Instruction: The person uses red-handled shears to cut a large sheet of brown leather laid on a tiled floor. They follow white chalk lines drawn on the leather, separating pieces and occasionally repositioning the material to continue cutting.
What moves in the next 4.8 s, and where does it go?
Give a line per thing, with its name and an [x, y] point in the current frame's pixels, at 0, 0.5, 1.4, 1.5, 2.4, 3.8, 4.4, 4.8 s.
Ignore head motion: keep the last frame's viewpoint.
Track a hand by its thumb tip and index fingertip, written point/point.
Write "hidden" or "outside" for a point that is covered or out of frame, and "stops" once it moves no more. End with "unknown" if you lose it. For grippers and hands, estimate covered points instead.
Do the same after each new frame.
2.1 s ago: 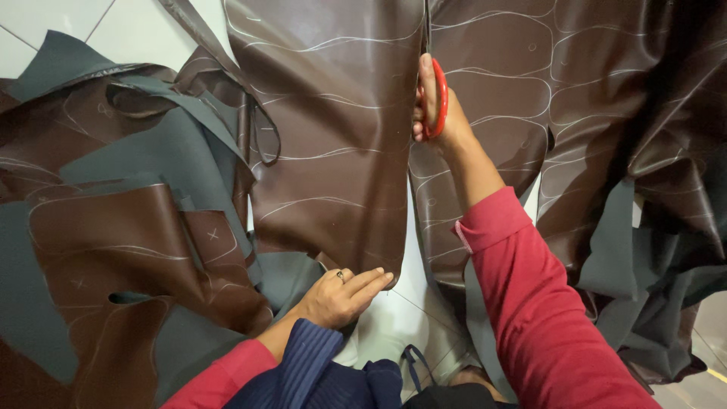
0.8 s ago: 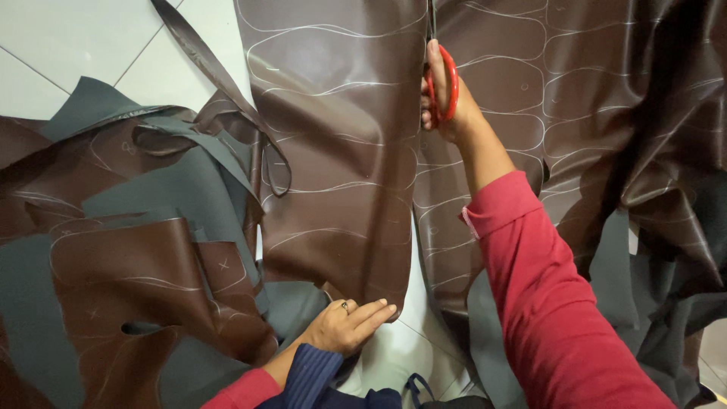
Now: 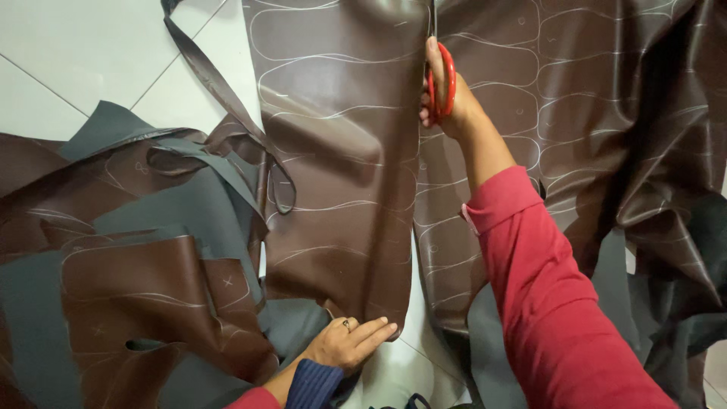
red-handled shears: [436, 51] [468, 275] [633, 338] [625, 340] [631, 337] outside [628, 229] [671, 256]
large chalk-marked brown leather sheet: [500, 102] [500, 150] [534, 175] [536, 164] [514, 161] [493, 181] [550, 213] [549, 224]
left hand: [368, 336]/[390, 324] [363, 316]/[388, 303] outside outside [314, 296]/[289, 290] [355, 346]/[344, 329] [443, 235]/[439, 195] [445, 265]/[424, 239]
right hand: [425, 25]/[422, 77] [450, 274]/[462, 282] [606, 345]/[647, 337] [601, 345]/[629, 344] [620, 341]/[642, 346] outside [608, 222]/[653, 211] [654, 249]/[674, 248]

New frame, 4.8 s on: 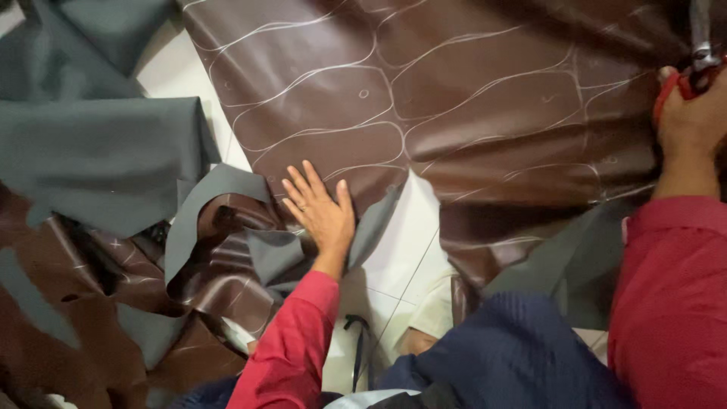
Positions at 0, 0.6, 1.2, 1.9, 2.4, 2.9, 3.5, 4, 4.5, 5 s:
red-handled shears: [699, 62] [520, 217] [531, 329] [432, 251] [422, 231] [422, 232] [419, 234] [422, 226] [424, 200] [422, 196]
large chalk-marked brown leather sheet: [454, 91] [449, 115] [473, 144] [468, 161] [465, 157] [466, 160] [465, 160] [464, 156] [465, 139] [465, 136]
left hand: [345, 182]/[303, 161] [412, 226]/[402, 194] [412, 254]/[404, 232] [398, 266]/[393, 230] [396, 267]/[395, 235] [390, 266]/[391, 238] [390, 267]/[390, 239] [389, 268]/[389, 239] [378, 267]/[380, 241] [372, 272]/[375, 251]
right hand: [661, 63]/[707, 46] [501, 223]/[538, 188] [522, 335]/[538, 316] [432, 253]/[417, 270] [424, 232]/[418, 256] [420, 235]/[420, 260] [415, 237]/[413, 262] [419, 228]/[419, 253] [428, 203]/[429, 231] [418, 199]/[420, 222]

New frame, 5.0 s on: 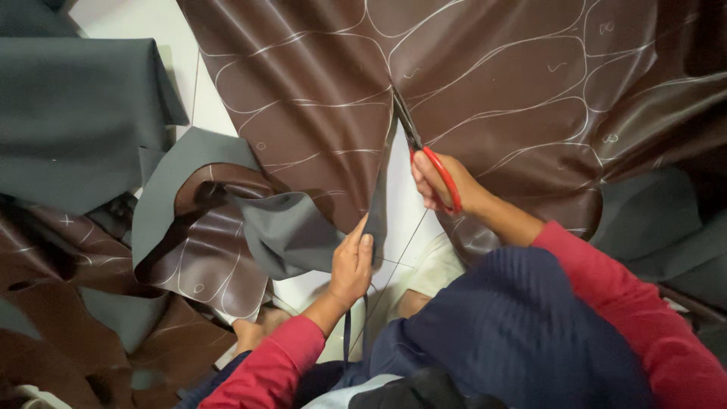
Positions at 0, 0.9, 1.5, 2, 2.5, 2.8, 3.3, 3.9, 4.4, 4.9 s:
red-handled shears: [419, 149] [407, 132] [404, 104] [395, 91] [381, 62] [379, 63] [377, 19] [390, 16] [372, 20] outside
large chalk-marked brown leather sheet: [466, 80] [464, 75] [460, 61] [457, 46] [452, 41] [455, 38] [459, 30] [456, 11] [447, 1] outside
left hand: [366, 235]/[368, 213] [367, 236]/[367, 213] [371, 240]/[373, 215] [368, 242]/[368, 217] [365, 242]/[366, 216] [365, 242]/[365, 217] [359, 239]/[360, 216] [334, 225]/[306, 197] [321, 99]/[276, 61] [322, 119]/[282, 80]
right hand: [416, 152]/[417, 178] [410, 131]/[407, 167] [406, 106]/[404, 142] [397, 90]/[399, 128] [381, 59]/[374, 102] [380, 61]/[374, 104] [382, 16]/[380, 67] [381, 18]/[400, 62] [371, 20]/[378, 66] outside/[343, 48]

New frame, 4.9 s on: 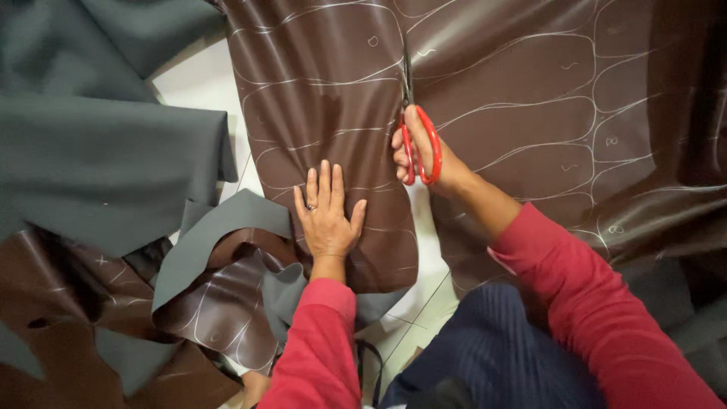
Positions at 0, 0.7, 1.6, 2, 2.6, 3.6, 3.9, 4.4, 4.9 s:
red-handled shears: [410, 109] [395, 104] [397, 107] [405, 108] [405, 72] [392, 29] [387, 32] [378, 31] [377, 32]
large chalk-marked brown leather sheet: [483, 114] [471, 103] [472, 110] [474, 108] [481, 91] [481, 76] [475, 80] stops
left hand: [365, 198]/[335, 163] [356, 190]/[328, 154] stops
right hand: [412, 108]/[395, 145] [389, 95]/[379, 132] [400, 108]/[386, 143] [409, 107]/[402, 146] [409, 71]/[404, 112] [394, 24]/[389, 73] [392, 29]/[381, 76] [375, 22]/[361, 68] [371, 28]/[361, 75]

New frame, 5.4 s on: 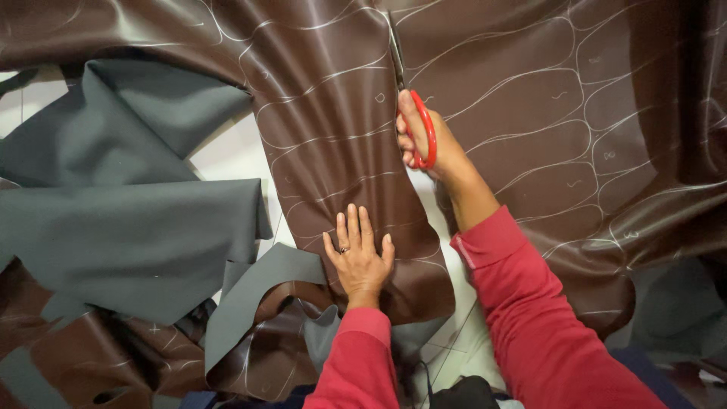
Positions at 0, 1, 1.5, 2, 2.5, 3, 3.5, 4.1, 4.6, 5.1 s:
red-handled shears: [406, 92] [422, 46] [428, 39] [397, 41] [378, 38] [378, 35] [386, 29] outside outside outside
large chalk-marked brown leather sheet: [488, 119] [471, 134] [466, 129] [455, 134] [470, 113] [469, 114] [483, 104] [463, 105] [447, 105] hidden
right hand: [401, 80]/[397, 125] [416, 46]/[437, 87] [421, 42]/[453, 79] [386, 34]/[402, 81] [377, 17]/[363, 72] [378, 22]/[369, 72] [381, 16]/[381, 72] outside/[392, 38] outside/[401, 37] outside/[388, 8]

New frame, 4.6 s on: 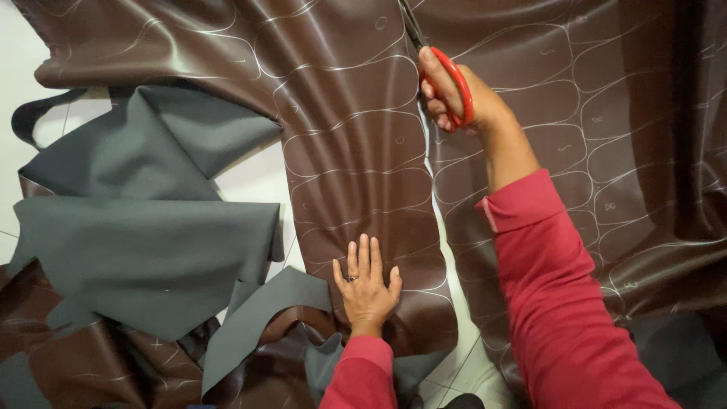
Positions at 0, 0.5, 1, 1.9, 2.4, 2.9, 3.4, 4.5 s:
red-handled shears: [426, 50] [419, 29] [422, 29] [574, 354] [597, 376] [697, 316] [697, 327] [660, 383]
large chalk-marked brown leather sheet: [466, 153] hidden hidden [530, 198] [561, 214] [577, 225] [541, 198] [525, 215]
right hand: [423, 44]/[431, 94] [410, 15]/[422, 69] [408, 20]/[429, 70] [553, 366]/[585, 360] [582, 389]/[611, 384] [670, 330]/[697, 338] [665, 336]/[688, 345] [658, 397]/[675, 372]

